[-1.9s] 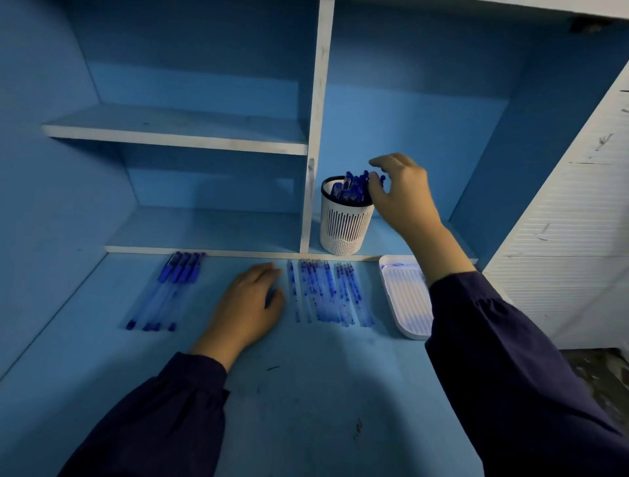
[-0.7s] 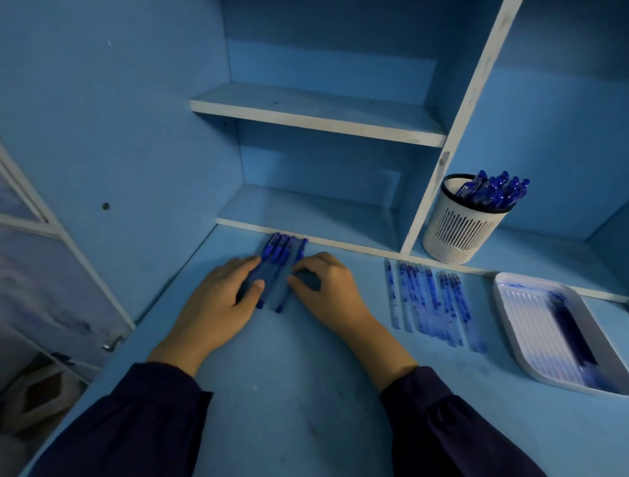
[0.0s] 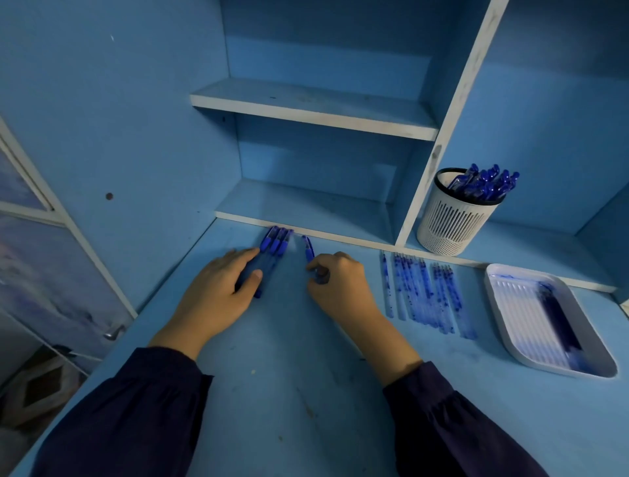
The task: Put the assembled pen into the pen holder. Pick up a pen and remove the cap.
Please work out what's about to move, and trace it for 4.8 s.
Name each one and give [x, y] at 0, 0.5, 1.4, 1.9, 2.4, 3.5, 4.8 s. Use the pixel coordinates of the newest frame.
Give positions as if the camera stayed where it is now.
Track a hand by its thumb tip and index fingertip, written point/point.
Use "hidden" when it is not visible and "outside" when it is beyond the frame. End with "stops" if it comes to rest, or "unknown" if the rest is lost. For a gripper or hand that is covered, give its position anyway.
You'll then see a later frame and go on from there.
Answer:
blue pen with clear barrel: [313, 264] [379, 308] [527, 430] [515, 426] [518, 431] [448, 386] [440, 379]
blue pen cap: [308, 246] [335, 238] [437, 325] [434, 323] [454, 305] [411, 339] [411, 339]
small metal pen tip: hidden hidden hidden hidden [434, 315] [412, 328] [411, 327]
left hand: [256, 271]/[255, 245] [324, 268]/[325, 241] [423, 339]/[431, 319] [418, 340]/[424, 318] [416, 336]/[425, 311] [391, 328]/[404, 311] [386, 326]/[398, 311]
right hand: [318, 279]/[310, 268] [362, 295]/[358, 281] [445, 305]/[442, 301] [446, 304]/[433, 308] [479, 293]/[464, 293] [417, 319]/[420, 333] [415, 327]/[414, 321]

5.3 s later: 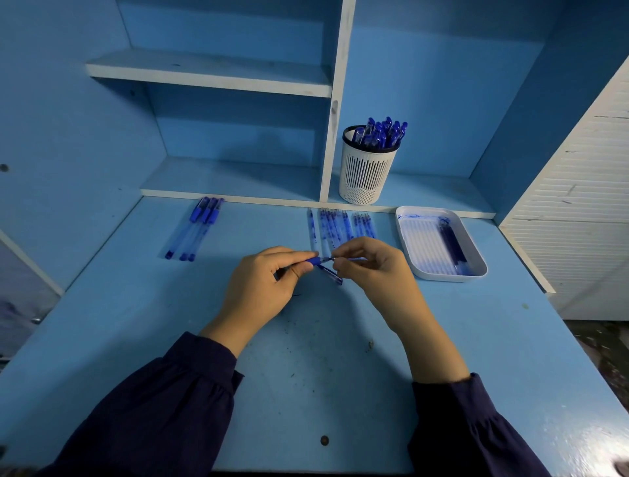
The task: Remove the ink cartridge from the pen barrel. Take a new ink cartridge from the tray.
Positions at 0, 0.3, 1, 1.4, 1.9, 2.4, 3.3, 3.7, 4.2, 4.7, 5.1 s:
blue pen with clear barrel: [305, 263] [295, 256] [296, 257] [305, 264] [303, 260] [306, 257] [287, 214] [293, 221] [333, 215] [337, 221] [336, 221]
small metal pen tip: [330, 259] [345, 256] [328, 272] [322, 290] stops
used clear ink cartridge: hidden [318, 248] [320, 250] [325, 262] [350, 239] [363, 227] [311, 227] stops
left hand: [308, 263]/[315, 249] [299, 253]/[305, 243] [301, 256]/[307, 244] [309, 263]/[317, 251] [307, 260]/[312, 245] [309, 259]/[316, 245] [286, 216]/[290, 203] [292, 222]/[299, 210] [336, 217]/[345, 208] [338, 222]/[347, 214] [338, 223]/[347, 214]
right hand: [339, 262]/[336, 255] [347, 259]/[346, 251] [331, 270]/[332, 262] [334, 261]/[331, 260] [367, 236]/[367, 224] [387, 220]/[382, 208] [315, 217]/[314, 214] [348, 212]/[341, 213] [452, 240]/[440, 232] [449, 243]/[436, 238] [442, 243]/[430, 239]

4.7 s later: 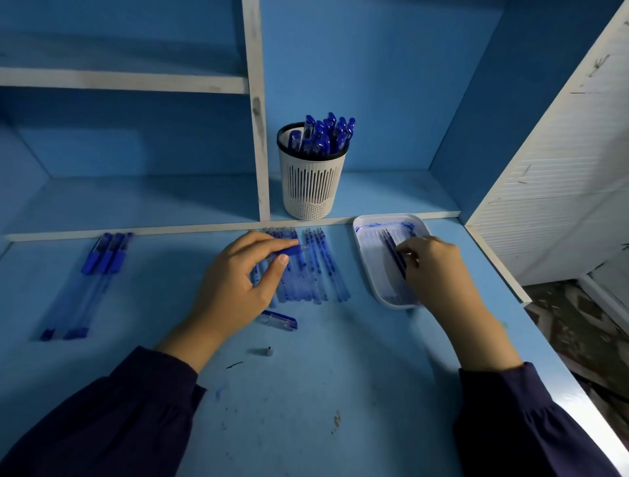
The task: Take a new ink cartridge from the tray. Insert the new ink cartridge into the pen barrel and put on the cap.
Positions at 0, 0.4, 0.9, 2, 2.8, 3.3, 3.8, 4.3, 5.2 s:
blue pen with clear barrel: [281, 253] [280, 253] [278, 254] [287, 260] [278, 265] [262, 290] [233, 287] [240, 292] [254, 306]
small metal pen tip: [269, 351] [269, 351] [269, 351] [269, 351] [269, 351] [269, 351] [273, 341] [302, 283] [286, 300]
full blue ink cartridge: [395, 250] [397, 251] [399, 247] [336, 245] [311, 258] [288, 284] [264, 274] [270, 280] hidden
full blue ink cartridge: [392, 255] [375, 268] stops
left hand: [283, 254]/[293, 241] [283, 256]/[293, 240] [283, 257]/[291, 241] [287, 259]/[296, 242] [279, 266]/[288, 248] [263, 293]/[273, 273] [230, 289]/[240, 267] [237, 293]/[247, 272] [254, 309]/[267, 289]
right hand: [416, 256]/[401, 250] [408, 258]/[395, 253] [410, 257]/[397, 250] [359, 235]/[363, 234] [325, 254]/[324, 250] [293, 284]/[294, 279] [277, 337]/[270, 332] [306, 283]/[305, 282] [293, 295]/[289, 299]

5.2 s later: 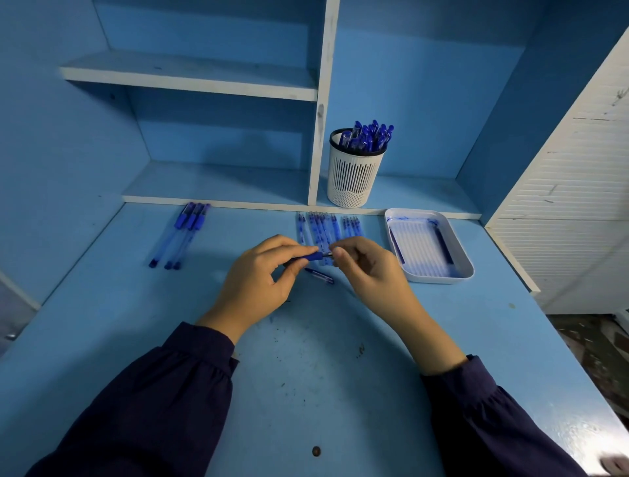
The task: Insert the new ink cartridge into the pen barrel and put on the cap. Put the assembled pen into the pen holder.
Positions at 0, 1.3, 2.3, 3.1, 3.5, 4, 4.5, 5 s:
blue pen with clear barrel: [304, 258] [304, 262] [291, 253] [300, 260] [302, 267] [296, 258] [371, 195] [380, 94]
blue pen cap: [320, 275] [320, 275] [320, 274] [324, 260] [326, 269] [319, 257] [413, 188] [396, 68]
small metal pen tip: [328, 256] [329, 258] [316, 248] hidden hidden hidden hidden hidden
left hand: [304, 260]/[315, 246] [305, 262]/[314, 250] [292, 254]/[301, 245] [298, 261]/[306, 250] [292, 264]/[309, 254] [293, 257]/[304, 248] [285, 233]/[286, 214] [284, 237]/[281, 216]
right hand: [335, 251]/[331, 254] [330, 263]/[331, 258] [331, 283]/[326, 270] [337, 259]/[331, 254] [332, 271]/[329, 263] [329, 262]/[325, 251] [411, 193]/[427, 186] [400, 74]/[401, 67]

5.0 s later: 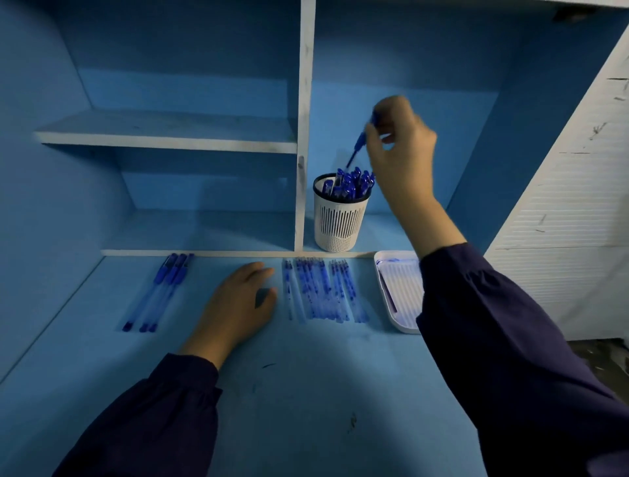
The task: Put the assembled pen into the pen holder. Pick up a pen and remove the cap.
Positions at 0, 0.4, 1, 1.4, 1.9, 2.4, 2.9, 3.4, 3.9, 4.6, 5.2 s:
blue pen with clear barrel: [359, 146] [355, 182] hidden hidden hidden hidden hidden hidden hidden hidden hidden
blue pen with clear barrel: [172, 292] [172, 292] [172, 292] [166, 290] [179, 293] [202, 296] [229, 300] [260, 318] [293, 331] [290, 327] [268, 325]
blue pen cap: [187, 262] [187, 262] [187, 262] [185, 262] [197, 263] [200, 268] [214, 257] [265, 264] [312, 310] [315, 298] [306, 335]
left hand: [269, 287]/[266, 264] [271, 290]/[268, 268] [162, 290]/[169, 276] [142, 301]/[143, 276] [144, 301]/[147, 276] [145, 303]/[148, 278] [199, 277]/[207, 254] [263, 297]/[258, 263] [294, 327]/[303, 316] [290, 325]/[299, 299] [280, 322]/[280, 304]
right hand: [377, 127]/[378, 120] [357, 169]/[353, 165] [226, 305]/[223, 296] [175, 295]/[171, 283] [180, 289]/[180, 286] [203, 298]/[199, 287] [238, 306]/[233, 293] [298, 315]/[294, 303] [316, 305]/[319, 300] [328, 295]/[333, 295] [319, 327]/[320, 325]

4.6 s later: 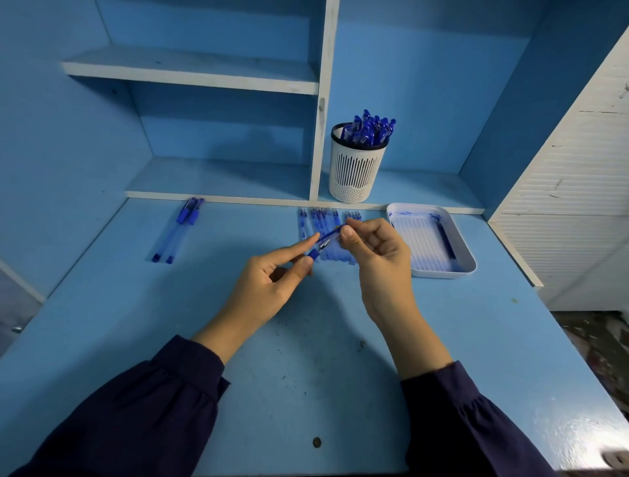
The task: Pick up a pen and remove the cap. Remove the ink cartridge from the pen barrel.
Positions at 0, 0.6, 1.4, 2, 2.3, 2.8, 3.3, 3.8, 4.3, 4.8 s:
blue pen with clear barrel: [310, 257] [289, 254] [296, 270] [297, 271] [296, 270] [296, 271] [290, 266] [291, 267] [296, 270] [293, 261]
blue pen cap: [332, 235] [320, 273] stops
small metal pen tip: [323, 245] [315, 239] [327, 265] [325, 265] [327, 265] [329, 265] [341, 263] [329, 284] stops
used clear ink cartridge: hidden hidden hidden hidden hidden hidden [320, 259] [321, 260] [325, 263] [335, 241]
left hand: [308, 258]/[317, 234] [299, 255]/[299, 239] [309, 267]/[313, 255] [311, 269]/[314, 256] [308, 269]/[312, 255] [309, 268]/[313, 257] [303, 263]/[307, 252] [304, 265]/[307, 254] [307, 269]/[310, 258] [302, 259]/[302, 248]
right hand: [344, 232]/[349, 231] [333, 265]/[334, 265] [329, 253]/[331, 263] [322, 256]/[328, 263] [327, 262]/[330, 255] [332, 268]/[330, 261] [344, 265]/[343, 261] [327, 286]/[331, 281] [333, 263]/[332, 262] [344, 244]/[344, 229]

